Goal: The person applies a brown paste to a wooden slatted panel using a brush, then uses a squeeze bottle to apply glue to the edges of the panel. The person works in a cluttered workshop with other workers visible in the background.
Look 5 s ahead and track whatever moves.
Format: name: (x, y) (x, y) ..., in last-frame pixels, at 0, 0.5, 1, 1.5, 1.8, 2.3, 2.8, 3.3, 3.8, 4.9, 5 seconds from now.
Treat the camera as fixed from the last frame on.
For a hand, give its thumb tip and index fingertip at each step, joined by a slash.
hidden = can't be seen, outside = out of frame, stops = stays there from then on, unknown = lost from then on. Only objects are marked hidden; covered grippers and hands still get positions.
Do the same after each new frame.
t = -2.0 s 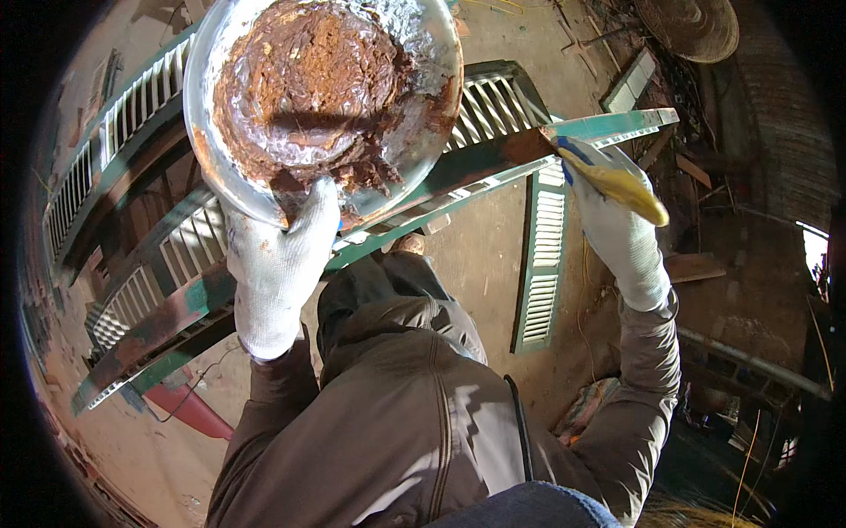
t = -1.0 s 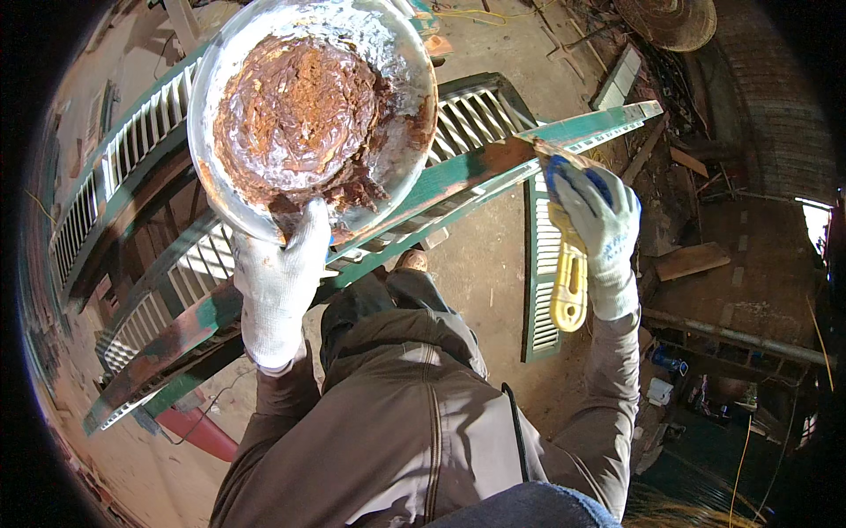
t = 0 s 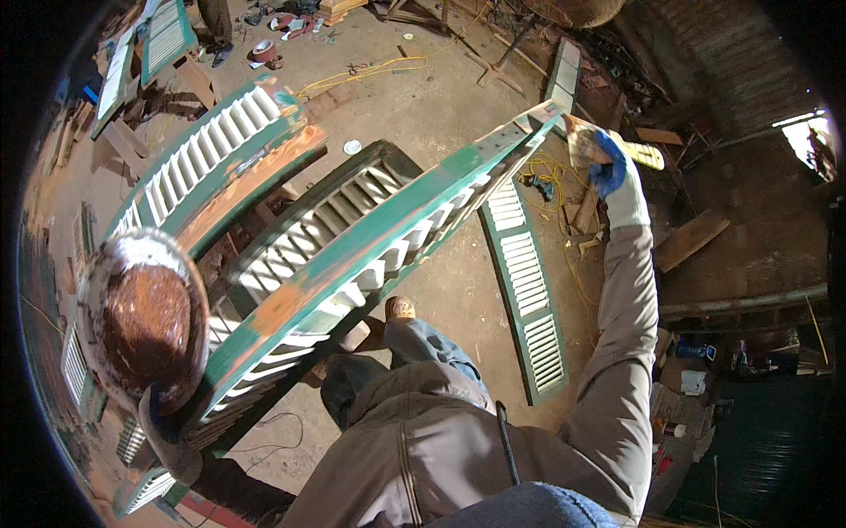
metal bowl of brown paste: (145, 323) (138, 332) (139, 346) hidden hidden hidden hidden hidden (148, 350) stops
yellow-handled putty knife: (611, 147) (612, 107) (545, 159) (597, 125) (593, 127) (587, 124) (615, 112) (593, 118) (590, 118) (595, 117) (611, 117)
left hand: (158, 405)/(150, 384) (153, 407)/(135, 390) (148, 418)/(142, 404) unknown
right hand: (600, 133)/(598, 128) (597, 101)/(592, 101) (553, 153)/(557, 128) (584, 129)/(582, 117) (571, 128)/(567, 114) (574, 122)/(568, 110) (592, 112)/(588, 103) (569, 125)/(566, 116) (578, 117)/(572, 107) (564, 125)/(559, 117) (581, 117)/(576, 106)

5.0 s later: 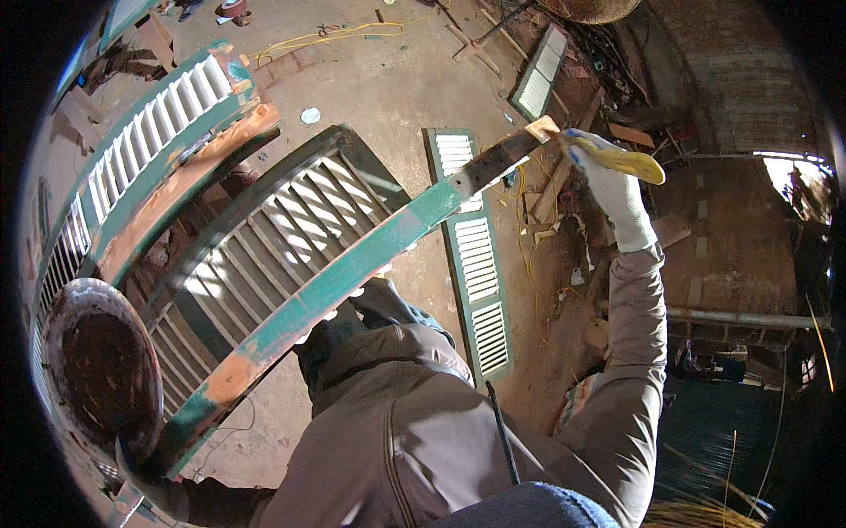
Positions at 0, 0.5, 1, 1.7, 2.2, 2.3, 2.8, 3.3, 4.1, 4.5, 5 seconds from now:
metal bowl of brown paste: (103, 370) (102, 370) (101, 363) (100, 364) (100, 363) (100, 364) (105, 359) (104, 343) (99, 345) (77, 335) (72, 299)
yellow-handled putty knife: (605, 154) (589, 144) (612, 160) (575, 160) (584, 168) (579, 173) (631, 216) (574, 207) (399, 187) (340, 153) (264, 206)
left hand: (131, 457)/(118, 436) (130, 455)/(115, 435) (127, 442)/(114, 423) (124, 445)/(111, 426) (121, 434)/(111, 419) (123, 443)/(112, 425) (129, 451)/(119, 430) (111, 428)/(108, 403) (98, 403)/(60, 383) (86, 378)/(90, 356) (85, 336)/(68, 328)
right hand: (573, 147)/(569, 132) (568, 147)/(566, 136) (585, 151)/(583, 136) (558, 156)/(553, 142) (579, 161)/(574, 142) (571, 165)/(565, 145) (604, 185)/(600, 164) (551, 167)/(548, 136) (350, 192)/(339, 166) (309, 179)/(311, 153) (229, 226)/(222, 201)

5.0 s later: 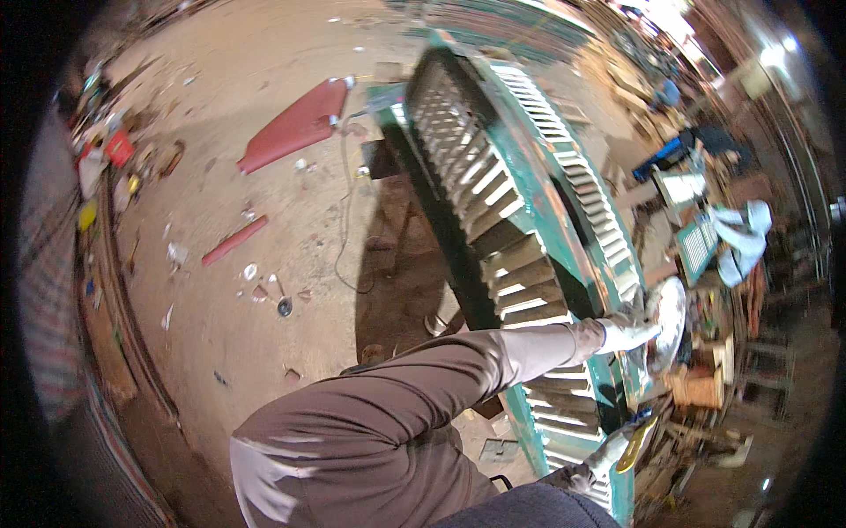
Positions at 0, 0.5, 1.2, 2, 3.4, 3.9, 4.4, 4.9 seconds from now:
metal bowl of brown paste: (665, 326) (640, 304) (592, 190) stops
yellow-handled putty knife: (641, 436) (627, 421) (628, 414) (624, 395) (627, 380) (589, 408) (537, 468) (496, 503)
green shutter panel with white slats: (529, 271) (529, 271) (529, 271) (452, 283) (491, 284) (496, 265) (485, 299) (466, 325)
left hand: (649, 321)/(640, 283) (644, 273)/(641, 287) (593, 199)/(581, 203) (569, 280)/(558, 283) (541, 264)/(574, 268) (488, 286)/(485, 274) (429, 315)/(427, 310) (441, 311)/(445, 306)
right hand: (634, 417)/(643, 413) (627, 410)/(637, 410) (620, 405)/(637, 405) (620, 379)/(638, 377) (627, 366)/(649, 368) (602, 363)/(627, 363) (563, 388)/(586, 388) (506, 468)/(523, 477)

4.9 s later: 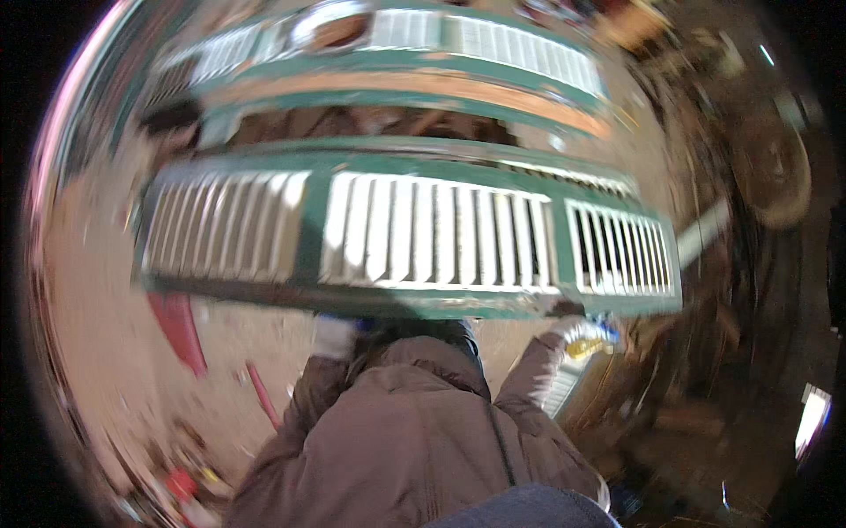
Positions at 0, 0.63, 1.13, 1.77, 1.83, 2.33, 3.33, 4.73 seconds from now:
yellow-handled putty knife: (595, 345) (593, 350) hidden hidden hidden (556, 319) (184, 263) (179, 259)
green shutter panel with white slats: (410, 235) (423, 240) (396, 231) (340, 257) stops
left hand: (368, 309)/(366, 297) (366, 327)/(369, 308) (359, 300)/(370, 281) (328, 318)/(345, 319) (321, 319)/(335, 322) (236, 374)/(247, 365) (218, 424)/(220, 430) (114, 261)/(118, 263)
right hand: (571, 309)/(593, 300) (587, 328)/(605, 322) (558, 318)/(570, 306) (538, 310)/(543, 297) (533, 313)/(536, 300) (525, 255)/(532, 245) (194, 252)/(200, 252) (132, 184)/(141, 164)

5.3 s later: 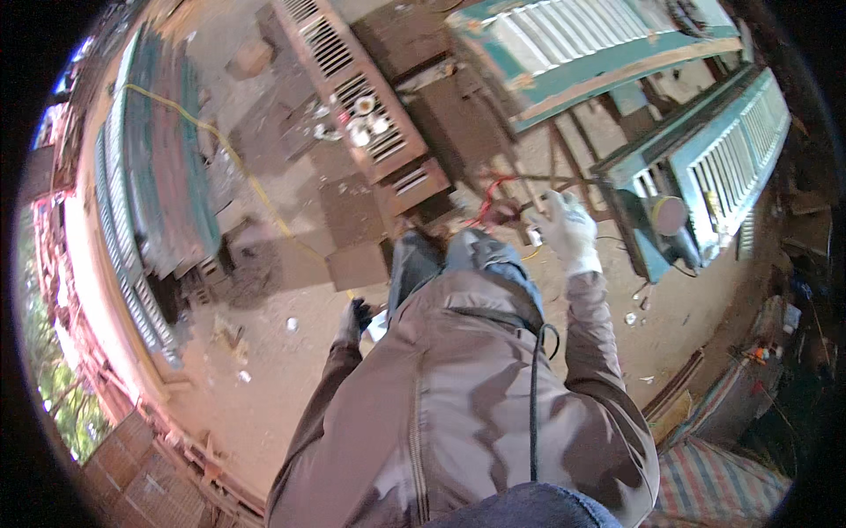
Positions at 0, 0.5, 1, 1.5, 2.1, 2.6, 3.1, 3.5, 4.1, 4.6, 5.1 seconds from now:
metal bowl of brown paste: (686, 13) (686, 13) (686, 13) (686, 13) (696, 23) outside outside outside outside outside hidden
yellow-handled putty knife: (713, 206) (713, 206) (713, 206) (713, 206) (724, 233) (689, 89) outside outside outside outside hidden
left hand: (352, 296)/(361, 297) (299, 241)/(307, 247) (297, 57)/(306, 62) (392, 2)/(393, 9) (675, 3)/(670, 6) outside outside outside outside outside outside
right hand: (535, 217)/(551, 195) (529, 218)/(552, 210) (678, 149)/(692, 166) (698, 217)/(707, 243) (709, 234)/(713, 249) (709, 154)/(719, 165) outside outside outside outside unknown

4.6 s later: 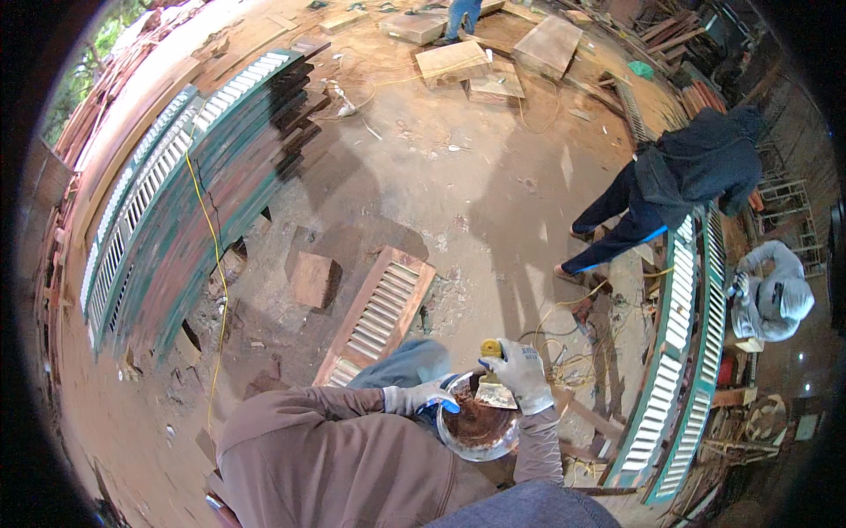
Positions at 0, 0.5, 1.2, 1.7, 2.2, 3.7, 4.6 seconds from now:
metal bowl of brown paste: (480, 417) (550, 241) (571, 137) (609, 102) (647, 126) (710, 207) (706, 222)
yellow-handled putty knife: (493, 374) (584, 186) (602, 78) (618, 63) (666, 94) (718, 196) (709, 213)
left hand: (455, 406)/(468, 381) (545, 217)/(543, 195) (566, 109)/(571, 108) (608, 78)/(608, 81) (650, 102)/(652, 109) (712, 194)/(711, 195) (707, 211)/(706, 213)
right hand: (479, 357)/(491, 344) (575, 191)/(591, 188) (594, 87)/(600, 87) (613, 74)/(615, 74) (660, 102)/(663, 105) (724, 230)/(717, 232) (691, 248)/(690, 251)

